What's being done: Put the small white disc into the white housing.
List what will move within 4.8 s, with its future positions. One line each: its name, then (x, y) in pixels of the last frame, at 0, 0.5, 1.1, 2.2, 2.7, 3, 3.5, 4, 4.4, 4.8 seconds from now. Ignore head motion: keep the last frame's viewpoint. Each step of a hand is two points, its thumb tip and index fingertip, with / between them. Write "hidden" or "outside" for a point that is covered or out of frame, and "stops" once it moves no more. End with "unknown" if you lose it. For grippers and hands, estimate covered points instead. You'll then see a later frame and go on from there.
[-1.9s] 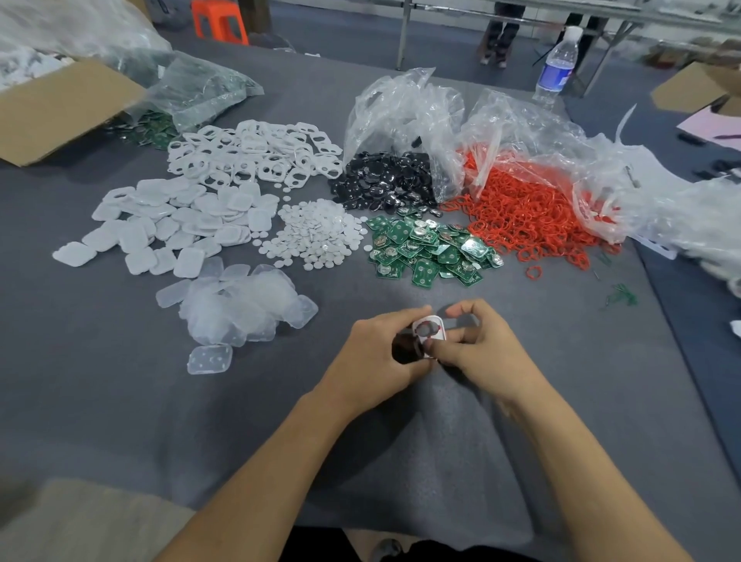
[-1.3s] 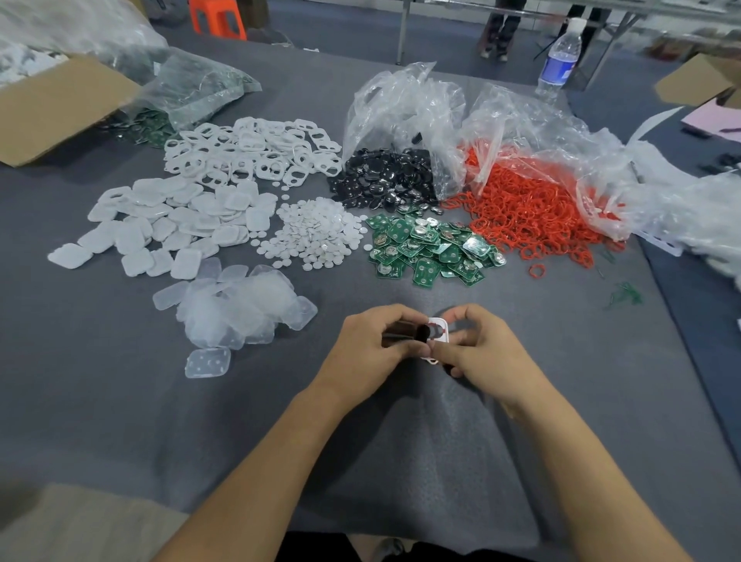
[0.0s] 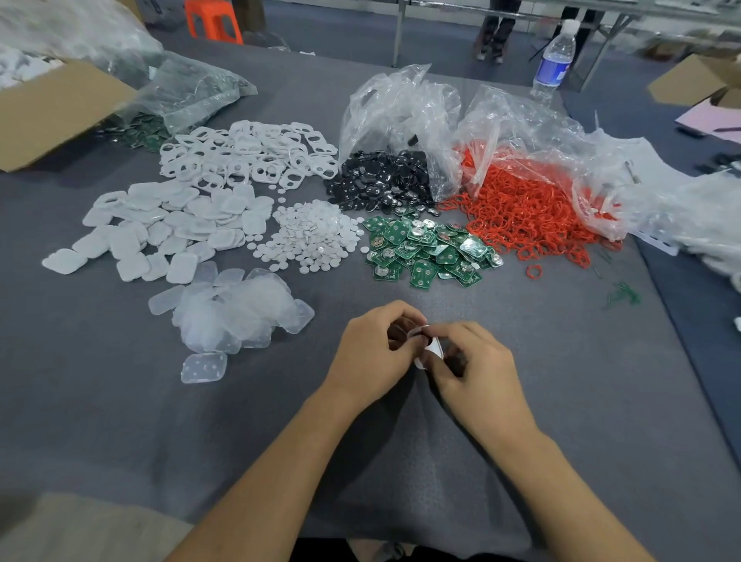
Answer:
left hand: (420, 338)/(423, 326) (416, 336)/(426, 328) (418, 336)/(425, 321) (436, 366)/(430, 319) (436, 366)/(429, 321) (436, 366)/(430, 321) (435, 367)/(431, 323) (437, 369)/(432, 321) (311, 333)/(295, 311) (206, 373)/(186, 353)
right hand: (429, 356)/(423, 334) (425, 359)/(430, 357) (425, 354)/(431, 357) (446, 363)/(434, 366) (443, 360)/(428, 364) (445, 362)/(435, 362) (444, 374)/(432, 371) (446, 374)/(437, 363) stops

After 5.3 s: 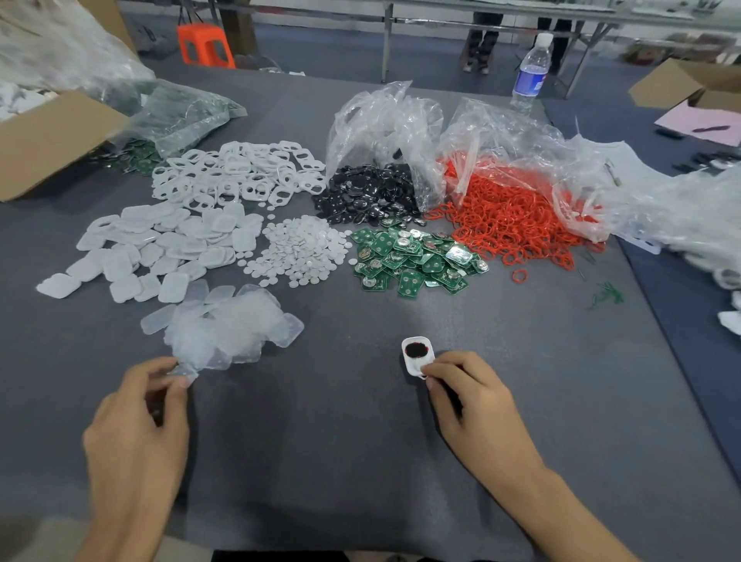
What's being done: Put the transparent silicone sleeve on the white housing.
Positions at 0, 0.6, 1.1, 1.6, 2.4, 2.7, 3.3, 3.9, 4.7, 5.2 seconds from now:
transparent silicone sleeve: (182, 373) (388, 392) (412, 396) (421, 393) (425, 371) (428, 354) (422, 356) stops
left hand: (181, 380)/(172, 362) (372, 378)/(357, 352) (397, 398)/(385, 363) (416, 394)/(410, 368) (424, 401)/(417, 371) (431, 393)/(404, 317) (426, 376)/(407, 319) (425, 376)/(410, 321) (426, 374)/(416, 337) (421, 376)/(414, 336)
right hand: (435, 381)/(427, 371) (402, 389)/(401, 362) (425, 391)/(423, 366) (429, 394)/(429, 374) (438, 381)/(441, 363) (446, 362)/(445, 350) (440, 364)/(434, 357) (443, 362)/(436, 356) (429, 361)/(422, 353) (418, 354)/(414, 346)

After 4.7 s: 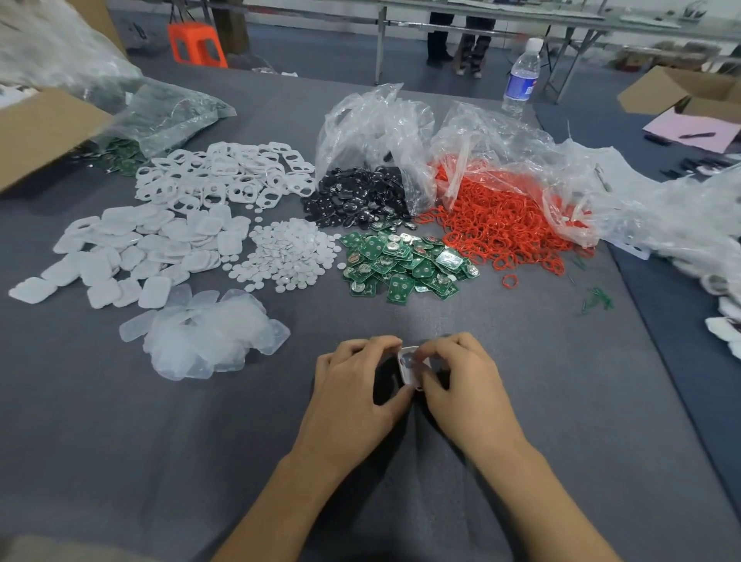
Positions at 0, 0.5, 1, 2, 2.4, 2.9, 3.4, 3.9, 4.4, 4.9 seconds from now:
left hand: (415, 383)/(404, 345) (409, 385)/(402, 343) (415, 385)/(410, 363) (419, 388)/(404, 342) (418, 387)/(405, 345) (418, 386)/(409, 361) (416, 387)/(409, 373) (413, 386)/(408, 374) (411, 388)/(411, 354) (317, 387)/(327, 374)
right hand: (418, 369)/(411, 360) (407, 362)/(403, 353) (427, 364)/(418, 355) (426, 360)/(426, 347) (427, 364)/(423, 362) (423, 368)/(418, 361) (428, 370)/(419, 366) (424, 371)/(414, 365) (420, 370)/(411, 355) (443, 376)/(425, 345)

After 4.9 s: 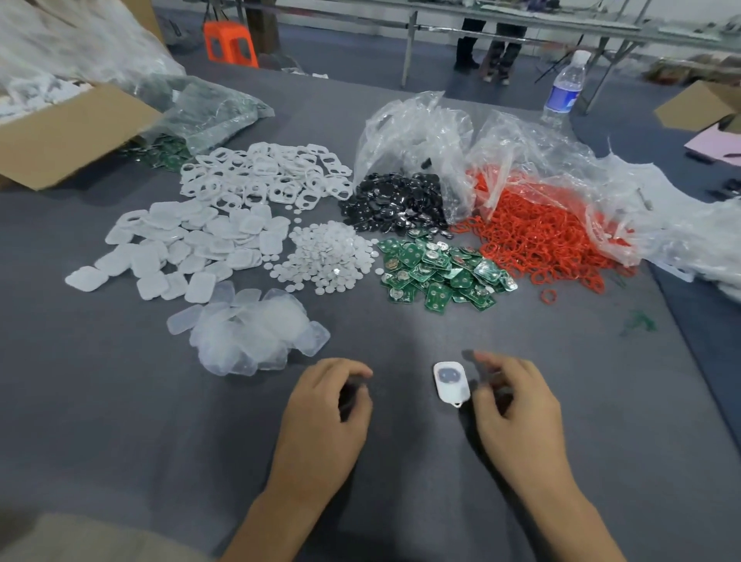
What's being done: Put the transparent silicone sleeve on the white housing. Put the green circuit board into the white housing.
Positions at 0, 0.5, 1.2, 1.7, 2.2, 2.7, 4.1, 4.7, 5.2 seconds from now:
green circuit board: hidden hidden hidden (402, 290) (420, 300) (459, 331) (453, 380) stops
left hand: (359, 392)/(372, 380) (370, 397)/(379, 385) (381, 394)/(390, 382) (389, 298)/(386, 278) (414, 312)/(412, 297) (458, 346)/(458, 312) (456, 398)/(441, 355) stops
right hand: (483, 390)/(467, 358) (454, 395)/(447, 382) (456, 384)/(451, 367) (407, 301)/(418, 303) (432, 313)/(424, 288) (465, 355)/(461, 315) (460, 395)/(450, 359) (459, 399)/(452, 376) (456, 396)/(453, 376)

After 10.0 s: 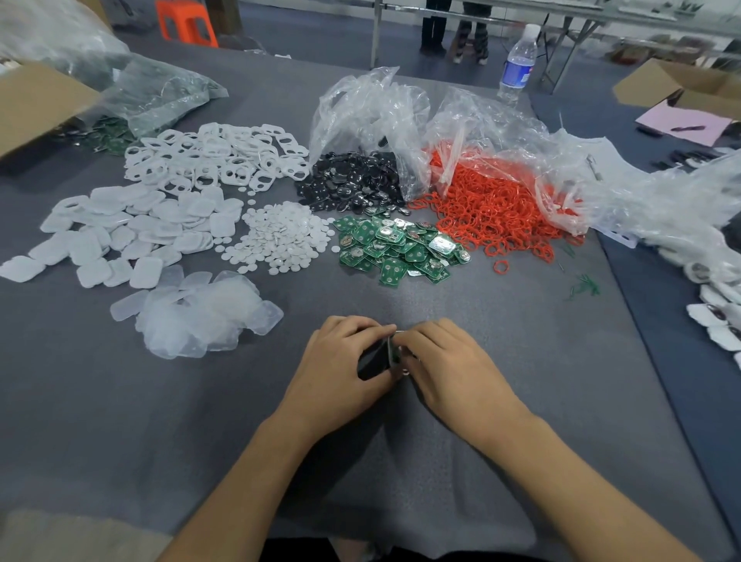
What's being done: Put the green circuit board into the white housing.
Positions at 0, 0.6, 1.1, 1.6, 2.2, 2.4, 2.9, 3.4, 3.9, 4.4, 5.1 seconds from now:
left hand: (399, 364)/(394, 325) (399, 364)/(395, 326) (400, 365)/(396, 326) (402, 365)/(396, 327) (402, 364)/(395, 327) (403, 364)/(394, 327) (403, 366)/(395, 326) (404, 365)/(395, 327) (406, 368)/(394, 323) (308, 301)/(309, 280) (134, 249)/(138, 248)
right hand: (408, 356)/(397, 341) (409, 356)/(396, 335) (407, 357)/(396, 337) (408, 359)/(400, 341) (408, 360)/(399, 341) (410, 359)/(403, 347) (408, 361)/(403, 349) (409, 362)/(403, 348) (414, 359)/(412, 317) stops

